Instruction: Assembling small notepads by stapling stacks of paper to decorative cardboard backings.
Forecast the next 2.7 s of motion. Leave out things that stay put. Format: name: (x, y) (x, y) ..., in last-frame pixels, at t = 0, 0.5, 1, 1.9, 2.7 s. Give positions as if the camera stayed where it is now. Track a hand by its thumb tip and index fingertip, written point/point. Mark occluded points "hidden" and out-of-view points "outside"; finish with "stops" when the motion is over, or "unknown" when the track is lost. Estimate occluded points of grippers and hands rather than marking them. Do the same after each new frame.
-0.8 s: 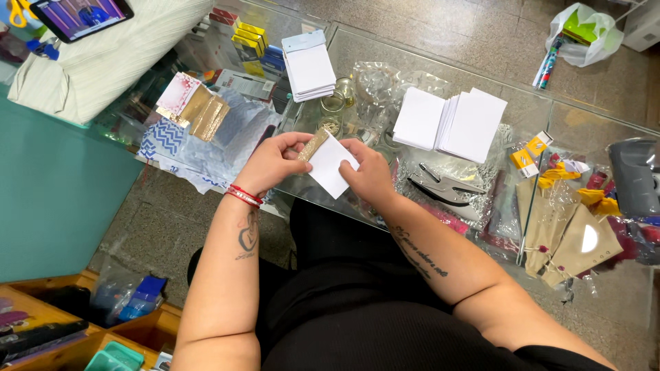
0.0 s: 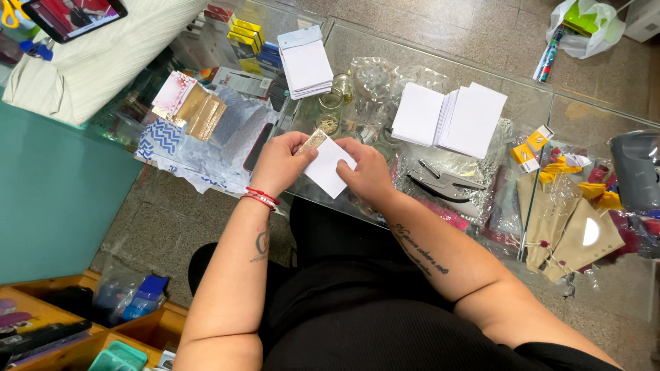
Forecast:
white paper notepad with gold glitter cardboard backing: (328, 164) (331, 161) (337, 141) (328, 129) (326, 127)
left hand: (315, 152)/(316, 146) (315, 146)/(318, 151) (322, 137)/(325, 140) (343, 153)/(338, 149) (343, 153)/(337, 148)
right hand: (337, 163)/(330, 144) (339, 162)/(333, 134) (350, 143)/(352, 129) (358, 147)/(376, 116) (418, 192)/(443, 171)

